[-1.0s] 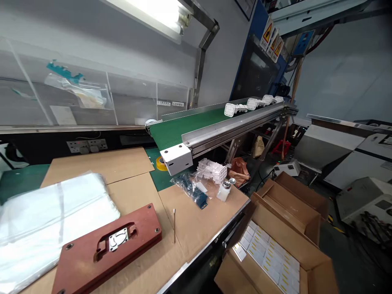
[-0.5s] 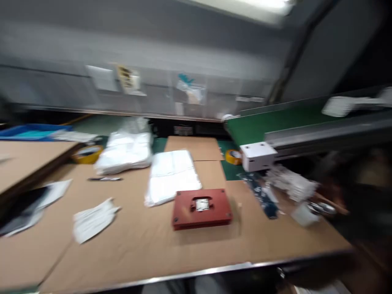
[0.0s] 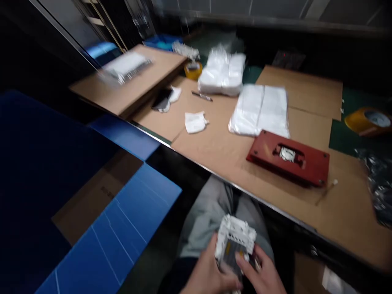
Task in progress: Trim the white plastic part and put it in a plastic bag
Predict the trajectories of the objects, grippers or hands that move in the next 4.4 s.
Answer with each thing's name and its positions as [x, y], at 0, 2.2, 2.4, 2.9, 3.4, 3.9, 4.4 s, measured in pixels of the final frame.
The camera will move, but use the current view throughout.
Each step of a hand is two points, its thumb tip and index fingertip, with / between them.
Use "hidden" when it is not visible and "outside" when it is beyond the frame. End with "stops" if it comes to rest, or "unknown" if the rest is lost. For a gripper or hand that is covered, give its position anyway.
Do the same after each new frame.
white plastic molded part: [236, 243] [266, 221] [270, 197] [268, 197] [272, 198] [271, 195] [270, 200]
cream-handled trimming knife: hidden hidden [335, 286] [299, 274] [305, 267] [305, 265] [315, 259]
strip of black square gaskets: hidden hidden [361, 231] [301, 221] [308, 213] [308, 211] [314, 212]
left hand: [243, 280]/[235, 244] [267, 198]/[267, 183] [270, 178]/[273, 169] [268, 175]/[270, 167] [270, 176]/[273, 168] [268, 173]/[269, 166] [275, 184]/[270, 172]

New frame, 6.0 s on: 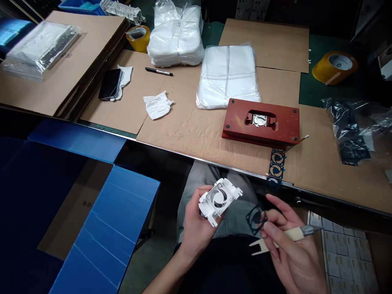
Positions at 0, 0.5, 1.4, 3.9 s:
white plastic molded part: [219, 202] [217, 207] [220, 206] [269, 87]
cream-handled trimming knife: [283, 238] [256, 223] [257, 221] hidden
single black square gasket: [256, 219] [221, 208] [225, 207] hidden
left hand: [227, 206]/[218, 195] [223, 213]/[218, 206] [226, 211]/[222, 205] [202, 188]/[203, 176]
right hand: [266, 220]/[269, 200] [235, 212]/[238, 191] [235, 209]/[239, 191] [291, 99]/[278, 50]

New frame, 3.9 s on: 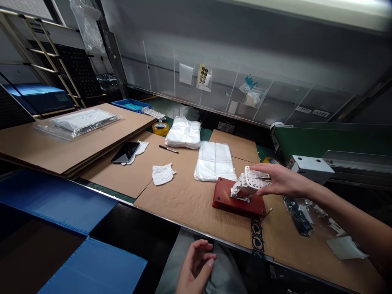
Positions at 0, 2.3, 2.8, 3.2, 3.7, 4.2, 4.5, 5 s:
white plastic molded part: [248, 183] hidden hidden hidden outside outside outside outside
cream-handled trimming knife: hidden hidden [223, 169] [205, 231] outside outside outside outside
clear plastic bag: hidden hidden [209, 156] [193, 207] [220, 243] [235, 254] outside [248, 285]
right hand: [259, 191]/[249, 168] [204, 163]/[206, 163] [204, 157]/[205, 159] [182, 237]/[186, 233] outside [224, 280]/outside [238, 286]/[238, 290] outside

